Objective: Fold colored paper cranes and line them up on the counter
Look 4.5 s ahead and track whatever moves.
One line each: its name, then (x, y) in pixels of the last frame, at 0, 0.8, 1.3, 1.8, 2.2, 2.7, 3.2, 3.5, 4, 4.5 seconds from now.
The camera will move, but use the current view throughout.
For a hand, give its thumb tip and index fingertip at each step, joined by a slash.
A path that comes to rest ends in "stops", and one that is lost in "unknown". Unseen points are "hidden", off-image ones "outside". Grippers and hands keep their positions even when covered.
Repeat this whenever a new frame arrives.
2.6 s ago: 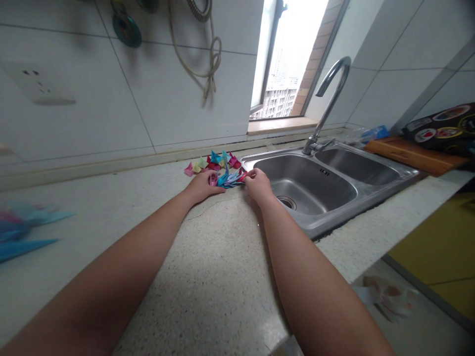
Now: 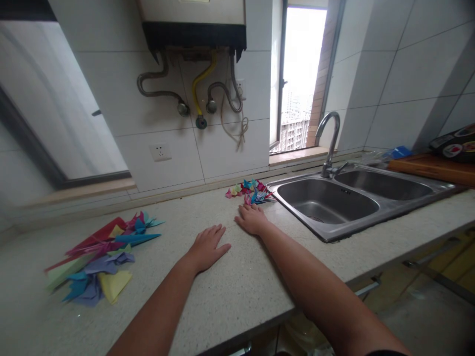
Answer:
red paper crane: (267, 195) (267, 194) (267, 194) (272, 193) (274, 191) (275, 190) (281, 189) (277, 192) (274, 194) hidden
right hand: (236, 218)/(239, 207) (270, 197)/(270, 190) (271, 195)/(269, 192) (272, 196)/(270, 193) (275, 193)/(272, 190) (278, 193)/(275, 190) (282, 191)/(280, 187) (278, 194)/(275, 192) (276, 195)/(272, 195) unknown

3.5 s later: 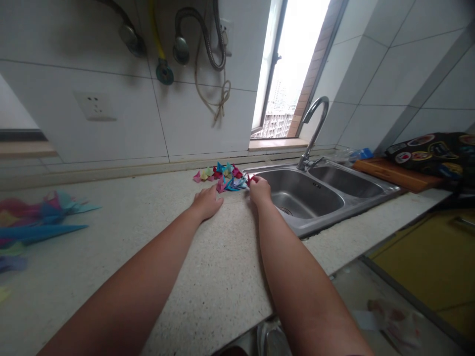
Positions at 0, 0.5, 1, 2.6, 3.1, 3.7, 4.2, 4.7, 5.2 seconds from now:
red paper crane: (253, 180) (250, 181) hidden (242, 183) (241, 183) (238, 184) (242, 182) (244, 182) (250, 180)
nested bunch of pink and blue paper cranes: (232, 185) (232, 185) (232, 185) (223, 189) (224, 190) (223, 191) (225, 190) (224, 190) (233, 188)
left hand: (223, 199)/(221, 186) (222, 198)/(222, 186) (222, 197)/(222, 186) (224, 199)/(218, 182) (225, 200)/(220, 184) (225, 201)/(222, 185) (228, 201)/(218, 180) (218, 200)/(209, 182) (225, 199)/(221, 192)

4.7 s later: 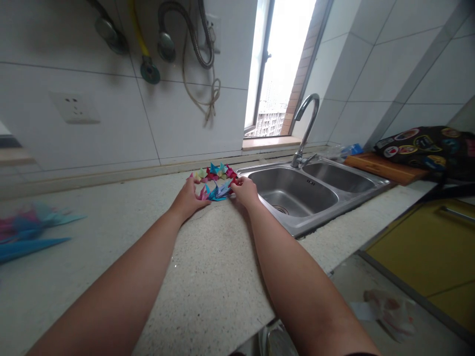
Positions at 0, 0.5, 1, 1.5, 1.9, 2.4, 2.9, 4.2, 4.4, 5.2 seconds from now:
nested bunch of pink and blue paper cranes: (217, 192) (226, 189) stops
left hand: (211, 202)/(201, 184) (219, 201)/(214, 194) (220, 204)/(223, 197) (220, 203)/(221, 195) (217, 201)/(218, 192) (218, 202)/(219, 191) (218, 201)/(218, 188) (218, 201)/(218, 190) (217, 201)/(218, 190) (211, 201)/(207, 192)
right hand: (232, 185)/(235, 185) (240, 182)/(241, 183) (244, 183)/(244, 181) (245, 183)/(246, 182) (249, 182)/(248, 181) (249, 183)/(248, 180) (241, 182)/(241, 185) (244, 183)/(243, 186) (244, 183)/(243, 186) (256, 179)/(259, 176)

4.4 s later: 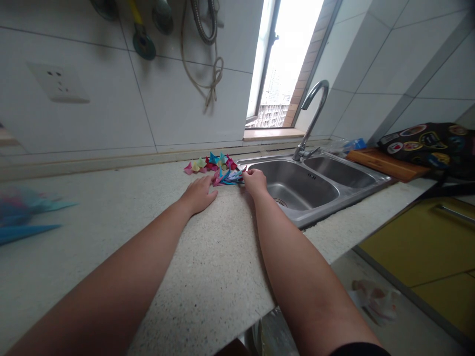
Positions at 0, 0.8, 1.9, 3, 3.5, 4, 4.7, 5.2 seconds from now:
small turquoise origami piece: hidden hidden hidden hidden outside hidden (98, 217) (136, 208)
left hand: (217, 192)/(217, 180) (210, 191)/(206, 182) (153, 291)/(165, 250) outside outside outside (109, 218)/(132, 193) (116, 220)/(120, 193)
right hand: (244, 174)/(244, 177) (258, 170)/(260, 167) (175, 232)/(175, 218) (182, 259)/(179, 242) (185, 253)/(181, 237) (183, 258)/(179, 245) (130, 225)/(125, 202) (148, 212)/(155, 201)

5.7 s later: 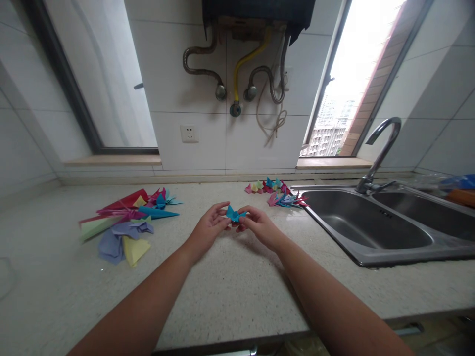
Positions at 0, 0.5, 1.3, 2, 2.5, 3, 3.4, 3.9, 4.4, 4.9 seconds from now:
small turquoise origami piece: (235, 215) (233, 221) (232, 221) (231, 219) (231, 218) (232, 215) (248, 191) (266, 178) (265, 180) (262, 183)
left hand: (231, 219)/(229, 204) (228, 217)/(225, 215) (228, 216)/(225, 212) (227, 214)/(227, 208) (225, 214)/(226, 210) (223, 215)/(226, 214) (225, 219)/(229, 220) stops
right hand: (239, 219)/(237, 216) (239, 220)/(234, 217) (241, 218)/(238, 216) (240, 219)/(239, 217) (241, 218)/(239, 216) (243, 215)/(241, 212) (259, 194)/(257, 192) (271, 173)/(271, 174) (268, 178)/(268, 179) (266, 181)/(266, 182)

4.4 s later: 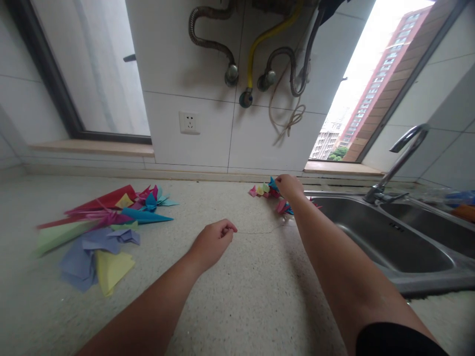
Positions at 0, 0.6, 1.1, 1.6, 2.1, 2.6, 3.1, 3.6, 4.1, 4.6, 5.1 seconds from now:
small lavender origami piece: (130, 237) (130, 237) (130, 237) (130, 237) (130, 237) (130, 237) (130, 237) (130, 237) (130, 237) (125, 238) (162, 229)
left hand: (231, 234)/(236, 235) (231, 234)/(236, 235) (230, 235)/(236, 235) (230, 241)/(234, 234) (229, 243)/(238, 237) (230, 249)/(234, 250) (231, 251)/(234, 251) (232, 252)/(234, 251) (232, 278)/(240, 266) (122, 241)/(131, 232) (157, 237)/(163, 229)
right hand: (277, 182)/(276, 183) (274, 185)/(273, 186) (250, 201)/(250, 205) (208, 235)/(207, 230) (221, 236)/(219, 236) (235, 247)/(233, 248) (253, 231)/(248, 237) (252, 232)/(247, 237) (249, 231)/(245, 237) stops

